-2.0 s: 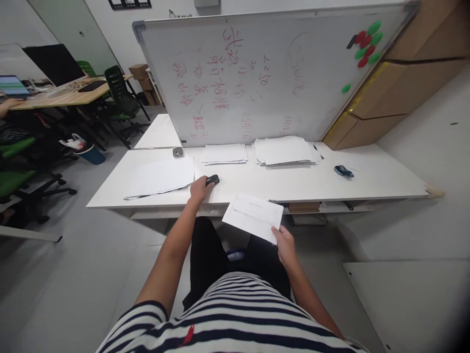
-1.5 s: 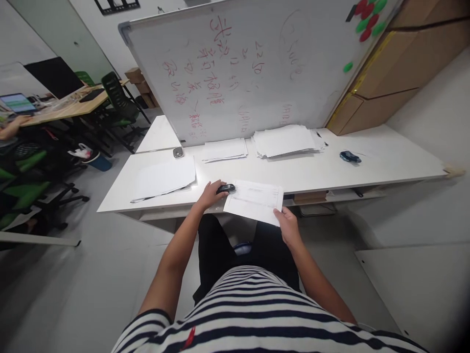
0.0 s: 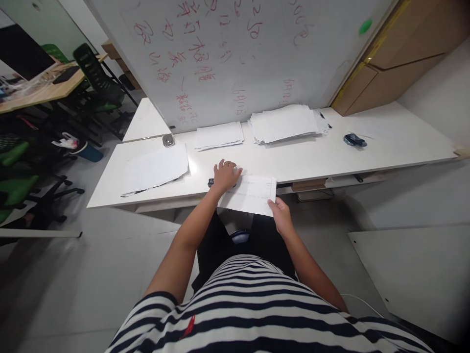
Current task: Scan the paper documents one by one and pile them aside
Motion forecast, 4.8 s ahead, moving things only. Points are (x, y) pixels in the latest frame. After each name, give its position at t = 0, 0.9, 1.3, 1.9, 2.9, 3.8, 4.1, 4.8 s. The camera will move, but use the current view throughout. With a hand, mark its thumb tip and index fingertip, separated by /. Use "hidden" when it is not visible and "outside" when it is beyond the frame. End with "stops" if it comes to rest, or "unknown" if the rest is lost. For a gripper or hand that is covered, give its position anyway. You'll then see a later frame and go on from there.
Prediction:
black stapler: (221, 182) (221, 183) (222, 183) (221, 183) (217, 172) stops
set of white paper slips: (249, 194) (249, 194) (251, 193) (249, 193) (216, 137) stops
left hand: (241, 169)/(237, 167) (239, 170)/(238, 169) (240, 171)/(239, 169) (239, 166)/(237, 163) (216, 176)/(211, 172) stops
right hand: (268, 200)/(266, 198) (268, 200)/(265, 198) (269, 199)/(266, 198) (266, 202)/(263, 201) (234, 130)/(234, 128) (271, 145)/(272, 133) (274, 147)/(272, 134) (276, 141)/(273, 137)

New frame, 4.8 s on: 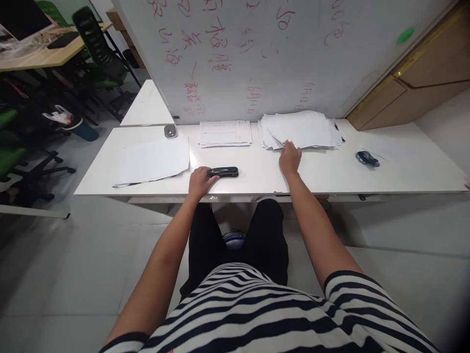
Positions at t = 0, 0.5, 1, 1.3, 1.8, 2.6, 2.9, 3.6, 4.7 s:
set of white paper slips: (296, 128) (286, 166) (265, 206) (264, 212) (258, 207) (254, 204) (247, 175) (239, 180) (263, 196)
left hand: (217, 176)/(212, 171) (216, 177)/(211, 169) (243, 207)/(246, 208) (245, 213)/(244, 210) (240, 213)/(237, 212) (230, 202)/(228, 203) (221, 183)/(220, 177) (220, 182)/(220, 177) (228, 174)/(227, 168)
right hand: (286, 148)/(282, 143) (311, 183)/(304, 180) (289, 215)/(288, 220) (288, 217)/(289, 212) (276, 208)/(273, 204) (278, 207)/(275, 204) (273, 181)/(271, 175) (262, 185)/(261, 180) (281, 208)/(277, 207)

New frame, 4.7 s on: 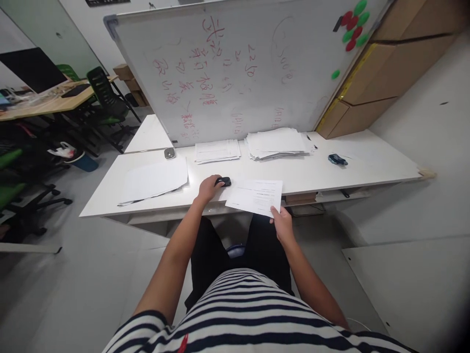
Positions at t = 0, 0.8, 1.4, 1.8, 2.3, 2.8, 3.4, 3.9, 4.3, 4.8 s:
set of white paper slips: (255, 196) (243, 200) (244, 198) (245, 199) (259, 196) (220, 148) stops
left hand: (223, 182)/(223, 178) (226, 182)/(225, 184) (234, 176)/(231, 168) (224, 176)/(223, 170) (218, 183)/(216, 177) stops
right hand: (271, 206)/(269, 206) (260, 207)/(258, 208) (262, 207)/(259, 207) (264, 207)/(261, 209) (280, 203)/(278, 202) (235, 149)/(236, 150) (267, 154)/(271, 146) (272, 154)/(271, 153) stops

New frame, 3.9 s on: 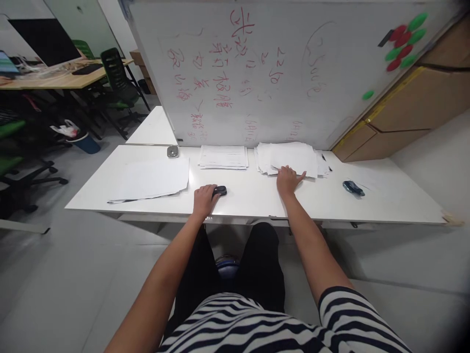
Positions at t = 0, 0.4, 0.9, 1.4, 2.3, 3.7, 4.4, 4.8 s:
set of printed forms: (292, 158) (293, 160) (294, 160) (247, 199) (240, 230) (231, 197) (235, 202) (241, 222)
left hand: (219, 194)/(217, 186) (219, 194)/(217, 186) (218, 194)/(216, 186) (219, 199)/(217, 189) (219, 236)/(217, 241) (215, 205)/(209, 195) (219, 211)/(221, 207) (225, 223)/(226, 221)
right hand: (281, 171)/(280, 168) (285, 171)/(282, 171) (285, 169)/(282, 169) (277, 211)/(273, 215) (262, 239)/(264, 233) (250, 205)/(254, 198) (250, 211)/(248, 208) (262, 230)/(260, 224)

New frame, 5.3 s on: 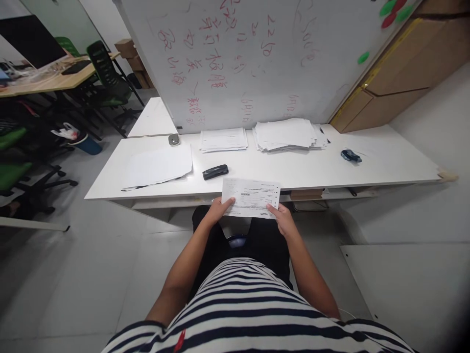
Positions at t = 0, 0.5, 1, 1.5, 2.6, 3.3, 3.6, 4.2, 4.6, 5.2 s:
set of printed forms: (250, 198) (251, 197) (252, 192) (254, 190) (242, 188) (264, 184) (264, 175) (222, 139) stops
left hand: (234, 198)/(235, 199) (229, 196)/(236, 198) (229, 177)/(228, 174) (223, 180)/(223, 174) (233, 163)/(229, 158) (218, 177)/(214, 170) stops
right hand: (268, 205)/(265, 200) (267, 205)/(265, 201) (268, 198)/(267, 195) (268, 195)/(268, 192) (256, 193)/(255, 190) (280, 187)/(279, 184) (281, 182)/(279, 178) (234, 139)/(238, 133) (264, 150)/(267, 139) (281, 147)/(281, 144)

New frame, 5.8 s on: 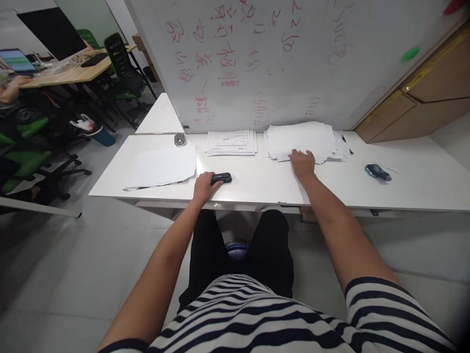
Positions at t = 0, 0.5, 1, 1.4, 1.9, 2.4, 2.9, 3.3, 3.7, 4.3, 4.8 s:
bunch of white sheets: hidden hidden hidden hidden (293, 141) (257, 204) (257, 217) (257, 215) (257, 216) (259, 218) (268, 218)
printed form with perforated edge: hidden hidden hidden hidden hidden (247, 185) (245, 199) (246, 195) (245, 196) (243, 195) (287, 171)
left hand: (221, 182)/(216, 177) (221, 182)/(216, 176) (221, 182)/(216, 177) (221, 182)/(216, 177) (219, 181)/(214, 175) (223, 197)/(226, 194) (228, 206)/(225, 214) (228, 210)/(223, 208) (227, 209)/(226, 210) (224, 206)/(225, 210) (259, 178)/(254, 186)
right hand: (291, 155)/(291, 155) (294, 159)/(292, 150) (287, 161)/(292, 148) (286, 163)/(290, 148) (291, 154)/(294, 152) (277, 207)/(271, 205) (258, 223)/(258, 219) (261, 224)/(259, 221) (262, 224)/(261, 222) (264, 226)/(264, 224) (274, 232)/(270, 233)

